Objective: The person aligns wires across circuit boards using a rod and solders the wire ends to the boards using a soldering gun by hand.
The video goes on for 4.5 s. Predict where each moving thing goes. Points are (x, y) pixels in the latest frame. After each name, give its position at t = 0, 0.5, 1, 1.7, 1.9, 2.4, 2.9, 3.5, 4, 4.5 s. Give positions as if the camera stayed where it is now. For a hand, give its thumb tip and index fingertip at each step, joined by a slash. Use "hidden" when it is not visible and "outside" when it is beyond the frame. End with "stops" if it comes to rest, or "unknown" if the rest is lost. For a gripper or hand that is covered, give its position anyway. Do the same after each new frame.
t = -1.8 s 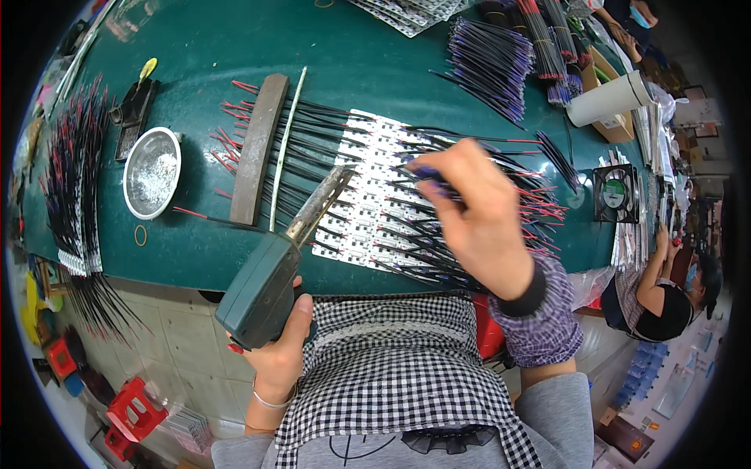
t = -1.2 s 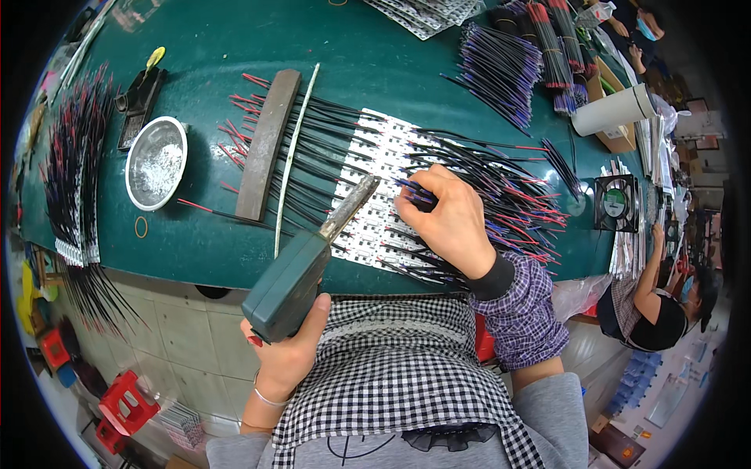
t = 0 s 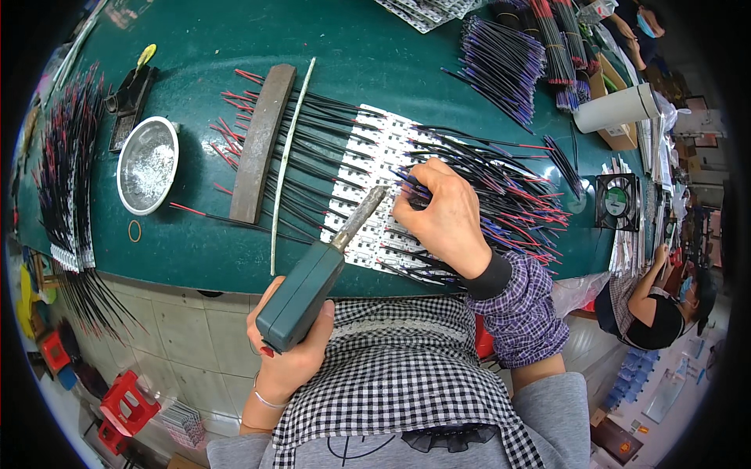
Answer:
green soldering gun: (312, 279) (323, 273) (331, 274) (274, 275) (265, 275) (266, 276) (278, 283) (295, 288) (301, 289) (322, 289)
handful of black wires with purple tips: (415, 188) (417, 180) (413, 179) (609, 174) (583, 93) (575, 81) (421, 209) (417, 213) stops
left hand: (327, 305)/(319, 297) (331, 302)/(324, 292) (332, 303)/(328, 300) (307, 304)/(286, 278) (300, 305)/(278, 277) (298, 303)/(278, 277) (310, 310)/(289, 283) (313, 314)/(301, 292) (323, 316)/(309, 298) (330, 316)/(325, 305)
right hand: (404, 200)/(410, 184) (404, 195)/(410, 189) (402, 198)/(408, 187) (648, 127)/(613, 137) (606, 59)/(580, 57) (554, 67)/(545, 65) (407, 216)/(409, 200) (404, 216)/(408, 200) (402, 218)/(406, 198) (398, 221)/(404, 199)

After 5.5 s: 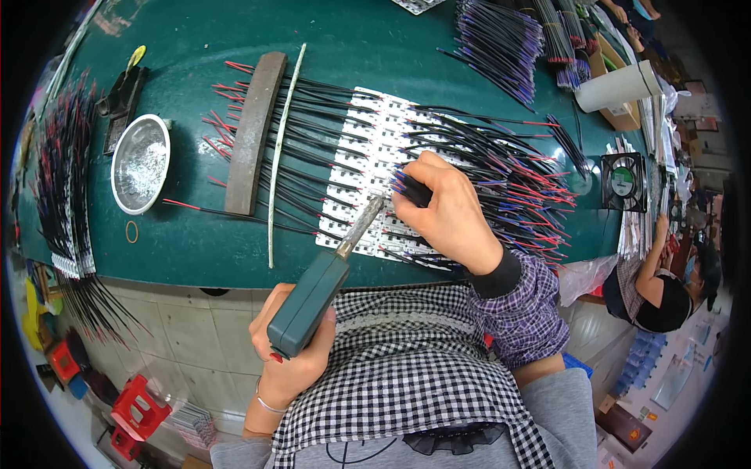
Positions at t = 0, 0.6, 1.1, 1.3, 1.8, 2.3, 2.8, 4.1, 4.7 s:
green soldering gun: (318, 285) (315, 291) (283, 300) (283, 299) (286, 302) (289, 300) (307, 297) stops
handful of black wires with purple tips: (413, 189) (405, 196) (475, 185) (424, 221) (418, 209) (411, 216) (408, 203) (407, 195) (394, 198)
left hand: (326, 315)/(322, 302) (323, 321)/(316, 311) (307, 323)/(291, 299) (306, 323)/(290, 297) (306, 325)/(289, 300) (314, 321)/(296, 301) (323, 323)/(313, 306) (321, 326)/(315, 314) (322, 327)/(314, 321)
right hand: (400, 198)/(409, 183) (394, 208)/(399, 192) (451, 183)/(448, 167) (425, 225)/(405, 201) (403, 215)/(406, 199) (402, 224)/(405, 208) (396, 214)/(403, 202) (398, 209)/(406, 203) (388, 209)/(397, 202)

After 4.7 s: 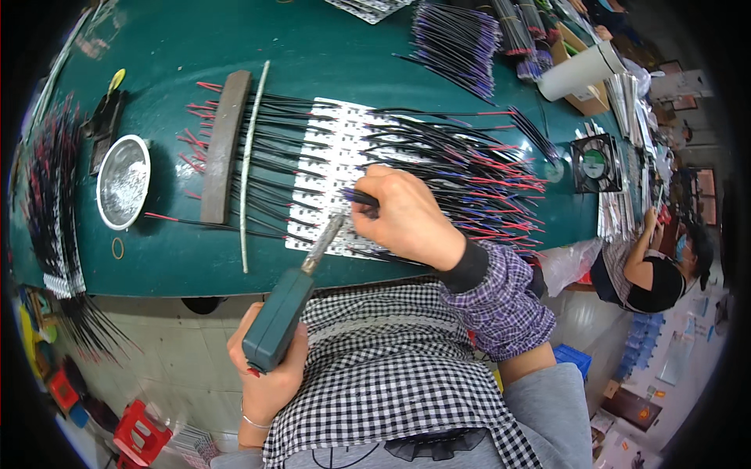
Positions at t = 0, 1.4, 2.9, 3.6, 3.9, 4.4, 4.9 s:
green soldering gun: (287, 301) (217, 331) (286, 316) (299, 311) (294, 318) (301, 318) (289, 325)
handful of black wires with purple tips: (364, 199) (382, 219) (368, 221) (367, 218) (370, 214) (367, 204) (365, 207)
left hand: (301, 329)/(293, 322) (259, 350)/(223, 321) (309, 336)/(296, 328) (312, 336)/(304, 333) (311, 340)/(302, 332) (312, 337)/(304, 335) (305, 345)/(297, 340)
right hand: (358, 210)/(366, 203) (377, 229)/(370, 209) (361, 230)/(370, 225) (364, 228)/(372, 222) stops

